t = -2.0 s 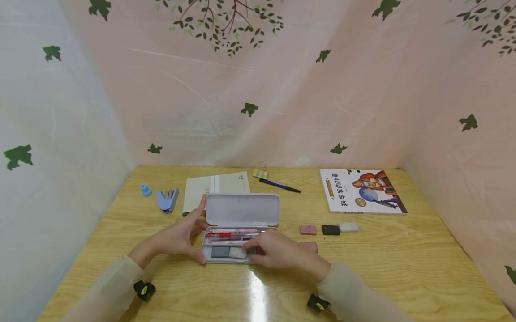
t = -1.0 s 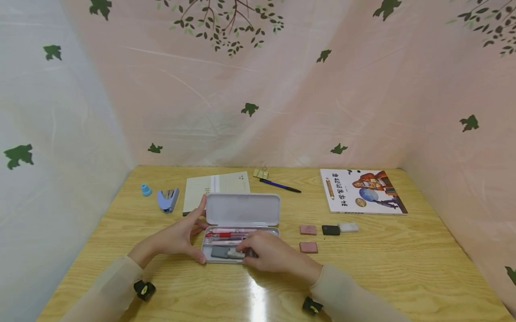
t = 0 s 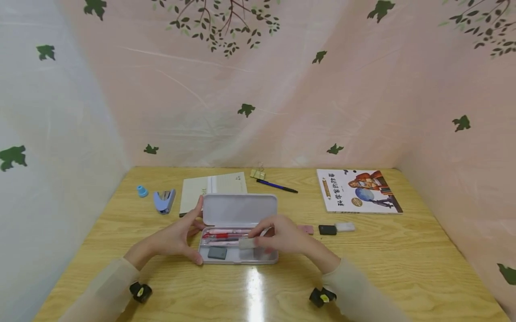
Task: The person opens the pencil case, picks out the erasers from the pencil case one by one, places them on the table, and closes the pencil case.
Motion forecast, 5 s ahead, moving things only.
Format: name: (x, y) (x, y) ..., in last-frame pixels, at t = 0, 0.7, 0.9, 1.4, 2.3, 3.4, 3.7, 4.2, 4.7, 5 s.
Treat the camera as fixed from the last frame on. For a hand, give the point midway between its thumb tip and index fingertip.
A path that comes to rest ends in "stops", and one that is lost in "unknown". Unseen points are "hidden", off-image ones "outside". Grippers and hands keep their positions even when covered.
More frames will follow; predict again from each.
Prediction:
off-white eraser: (247, 243) (305, 234) (321, 238) (330, 247) stops
right hand: (253, 241) (310, 231) (325, 234) (335, 243) (333, 236) (243, 239) (231, 242) (225, 254) (221, 257) (217, 255)

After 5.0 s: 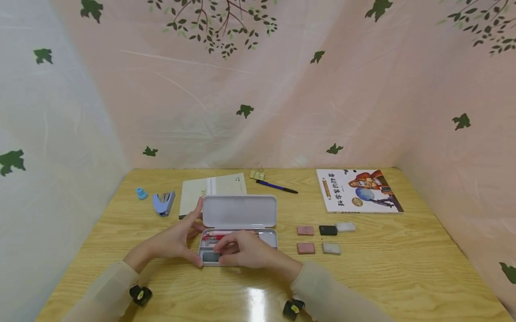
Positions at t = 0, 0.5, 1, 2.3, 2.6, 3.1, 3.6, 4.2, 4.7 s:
gray eraser: (211, 257) (210, 257) (212, 256) (302, 230) (332, 231) (354, 240) (354, 244) (351, 248) (351, 249)
right hand: (217, 257) (216, 259) (217, 256) (312, 227) (339, 225) (360, 235) (357, 240) (354, 243) (351, 238)

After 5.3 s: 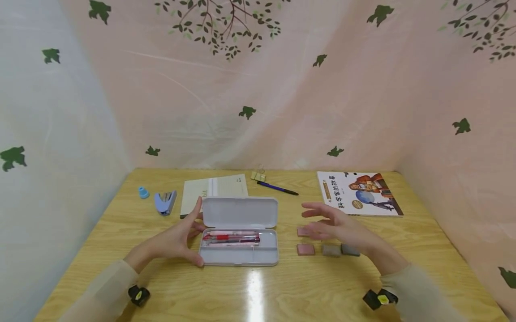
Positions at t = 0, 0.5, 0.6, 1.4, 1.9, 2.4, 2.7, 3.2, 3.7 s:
white plastic pencil case: (240, 232) (240, 233) (239, 233) (240, 235) (241, 244) (239, 252) (238, 252) stops
left hand: (204, 227) (203, 228) (203, 228) (204, 230) (205, 235) (204, 230) (204, 243) (205, 248) (205, 249)
right hand: (307, 216) (282, 209) (280, 209) (279, 213) (282, 220) (279, 231) (274, 243) (272, 247) (269, 247)

